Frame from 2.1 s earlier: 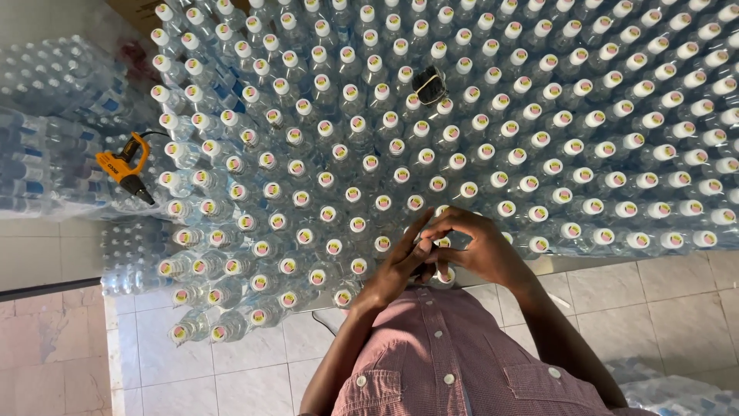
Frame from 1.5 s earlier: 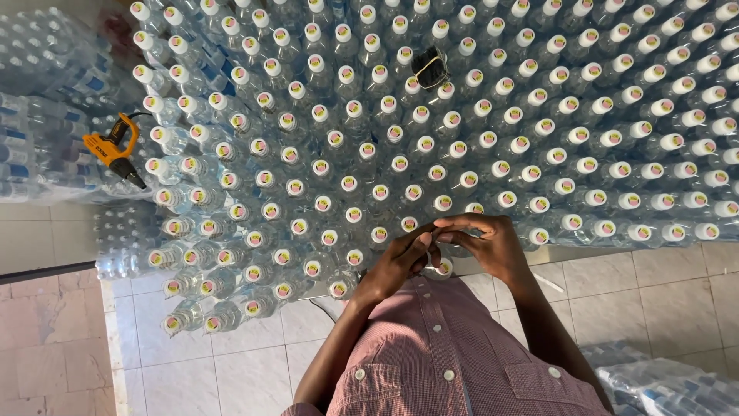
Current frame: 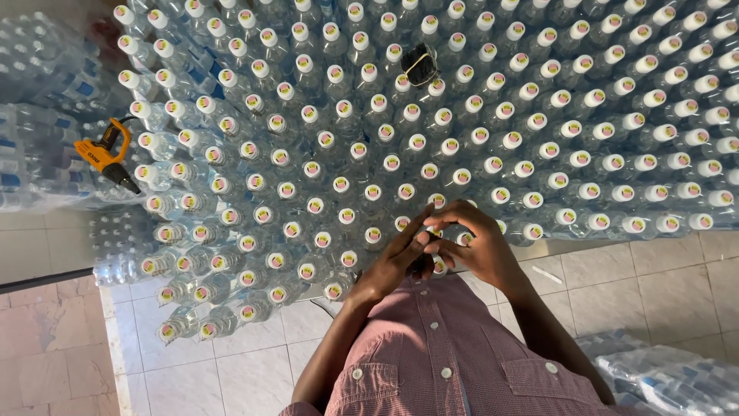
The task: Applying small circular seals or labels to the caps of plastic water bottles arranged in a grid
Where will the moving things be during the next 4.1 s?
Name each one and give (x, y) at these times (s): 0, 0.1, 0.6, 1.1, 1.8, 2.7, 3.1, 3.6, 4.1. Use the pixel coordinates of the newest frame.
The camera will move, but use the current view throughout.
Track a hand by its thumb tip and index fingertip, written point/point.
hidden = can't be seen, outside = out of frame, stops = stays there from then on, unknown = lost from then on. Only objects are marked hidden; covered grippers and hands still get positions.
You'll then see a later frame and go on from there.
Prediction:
stack of clear plastic seals: (420, 257) (424, 256) (431, 261) (412, 247) (408, 243) (410, 246) (411, 246) (428, 253) (432, 248)
clear plastic seal: (430, 232) (434, 235) (450, 241) (471, 187) (468, 160) (462, 175) stops
clear plastic seal: hidden hidden hidden hidden hidden hidden hidden (433, 233) (451, 226)
left hand: (426, 234)/(433, 208) (428, 234)/(439, 214) (447, 244)/(464, 232) (413, 231)/(431, 215) (406, 229)/(424, 213) (409, 229)/(428, 213) (411, 230)/(429, 213) (439, 235)/(451, 211) (435, 234)/(454, 223)
right hand: (427, 246)/(427, 218) (433, 250)/(434, 229) (446, 253)/(449, 231) (467, 190)/(466, 178) (473, 160)/(475, 146) (463, 185)/(456, 162) (463, 188)/(455, 163) (432, 242)/(432, 221) (456, 235)/(453, 217)

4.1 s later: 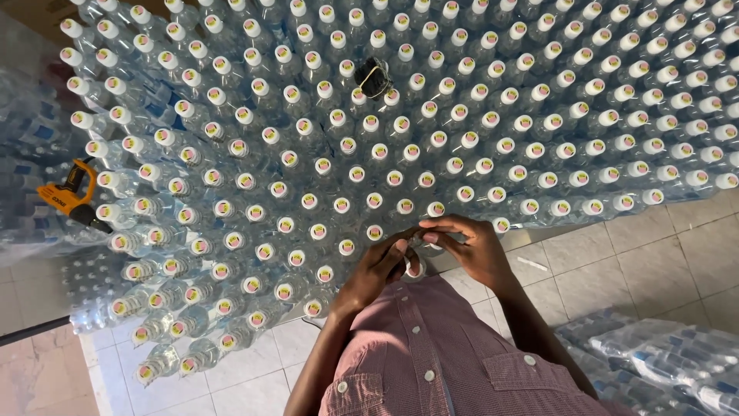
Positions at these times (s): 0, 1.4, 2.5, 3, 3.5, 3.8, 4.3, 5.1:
stack of clear plastic seals: (404, 254) (397, 259) (396, 259) (400, 262) (394, 264) (414, 301) (401, 285) (349, 262)
clear plastic seal: (420, 231) (437, 210) stops
clear plastic seal: hidden hidden (443, 226) (439, 242) stops
clear plastic seal: hidden hidden hidden hidden hidden hidden (416, 265) (399, 224)
left hand: (404, 241)/(423, 227) (399, 244)/(420, 230) (394, 242)/(411, 225) (397, 247)/(414, 228) (391, 248)/(403, 223) (434, 290)/(434, 247) (409, 270)/(421, 294) (348, 245)/(372, 266)
right hand: (426, 239)/(421, 222) (436, 220)/(431, 198) (448, 233)/(443, 218) (440, 252)/(442, 243) (438, 257)/(442, 234) (424, 301)/(425, 277) (418, 276)/(413, 260) (401, 228)/(393, 217)

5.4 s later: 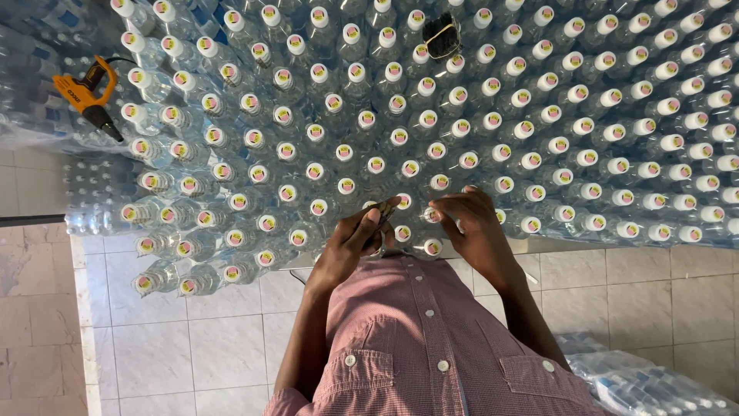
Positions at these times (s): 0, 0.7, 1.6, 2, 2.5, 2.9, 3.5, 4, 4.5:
stack of clear plastic seals: (380, 221) (406, 236) (419, 254) (403, 248) (382, 239) (404, 247) (444, 261) (495, 265) (496, 269)
clear plastic seal: hidden hidden hidden hidden hidden hidden (471, 266) (512, 264) (513, 217)
left hand: (375, 211)/(402, 210) (412, 217)/(423, 250) (425, 247)/(429, 269) (413, 243)/(416, 254) (375, 229)/(388, 246) (399, 236)/(411, 254) (449, 254)/(457, 272) (501, 257)/(508, 267) (500, 258)/(513, 262)
right hand: (440, 214)/(431, 204) (432, 227)/(432, 195) (446, 251)/(449, 231) (460, 243)/(457, 226) (447, 252)/(436, 236) (432, 261)/(436, 236) (474, 266)/(480, 254) (518, 262)/(527, 244) (517, 210)/(507, 203)

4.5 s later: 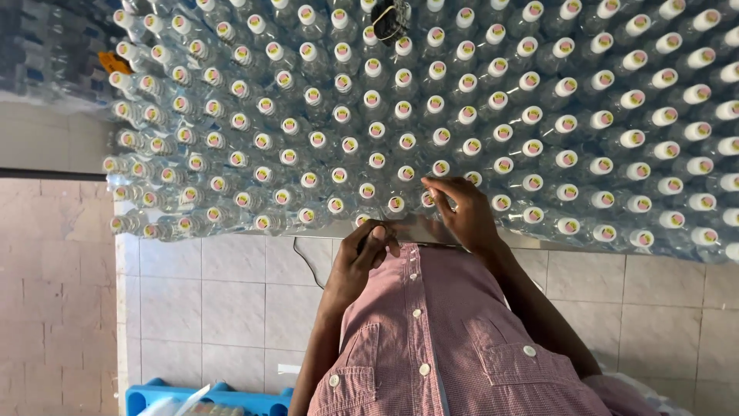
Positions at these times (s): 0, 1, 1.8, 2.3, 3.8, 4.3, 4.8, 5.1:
stack of clear plastic seals: (379, 239) (428, 222) (396, 212) (395, 219) (426, 220) (417, 222) (421, 221) (424, 216)
clear plastic seal: hidden hidden hidden hidden (451, 188) (475, 141) stops
left hand: (380, 229)/(399, 235) (432, 210)/(436, 182) (403, 197)/(416, 181) (387, 191)/(409, 183) (439, 196)/(456, 185) (419, 202)/(445, 193) (427, 202)/(451, 195) (427, 199)/(448, 186)
right hand: (433, 191)/(423, 183) (455, 215)/(448, 187) (447, 157)/(435, 148) (439, 177)/(454, 161) (455, 195)/(453, 175) (480, 140)/(468, 124) (473, 156)/(476, 149) (475, 160)/(481, 133)

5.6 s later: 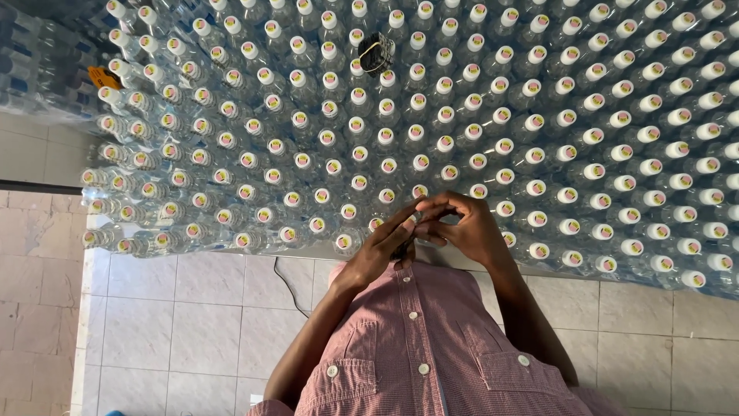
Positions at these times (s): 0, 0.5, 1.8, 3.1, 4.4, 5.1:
stack of clear plastic seals: (405, 236) (387, 239) (372, 240) (397, 281) (316, 217) (243, 198)
clear plastic seal: (417, 216) (421, 143) (422, 160) (424, 160) hidden hidden
clear plastic seal: hidden hidden hidden hidden (308, 198) (232, 43)
left hand: (407, 226)/(423, 205) (387, 220)/(411, 207) (374, 221)/(400, 206) (389, 268)/(407, 244) (315, 193)/(347, 198) (219, 174)/(270, 162)
right hand: (420, 228)/(420, 205) (430, 146)/(421, 132) (422, 170)/(417, 154) (431, 174)/(417, 155) (331, 205)/(329, 188) (238, 39)/(234, 35)

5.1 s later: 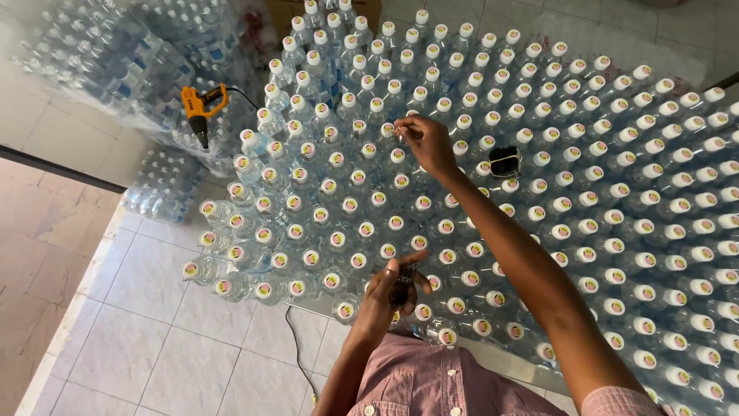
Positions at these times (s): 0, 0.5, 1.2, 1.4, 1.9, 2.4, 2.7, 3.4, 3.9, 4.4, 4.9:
stack of clear plastic seals: (401, 287) (402, 277) (404, 271) (411, 268) (409, 269) (375, 276) (376, 270) (383, 267) (402, 261) (425, 269) (390, 264)
clear plastic seal: (401, 133) (399, 151) (401, 152) (401, 152) (401, 152) hidden hidden hidden hidden hidden hidden
clear plastic seal: hidden hidden hidden (416, 249) (430, 220) (378, 110) (390, 126) (389, 128) hidden hidden hidden
clear plastic seal: hidden hidden hidden hidden hidden hidden hidden hidden (407, 246) (429, 247) (411, 128)
left hand: (392, 261)/(428, 254) (391, 252)/(428, 249) (395, 248)/(411, 227) (405, 248)/(414, 223) (402, 243)/(429, 228) (359, 255)/(385, 237) (362, 249)/(388, 232) (371, 243)/(398, 227) (391, 240)/(400, 217) (424, 249)/(448, 242) (381, 239)/(407, 230)
right hand: (400, 128)/(395, 124) (397, 156)/(399, 144) (405, 186)/(403, 175) (413, 269)/(406, 250) (437, 229)/(431, 215) (378, 113)/(373, 104) (390, 130)/(384, 123) (391, 139)/(388, 117) (406, 261)/(406, 239) (431, 253)/(427, 241) (416, 119)/(410, 113)

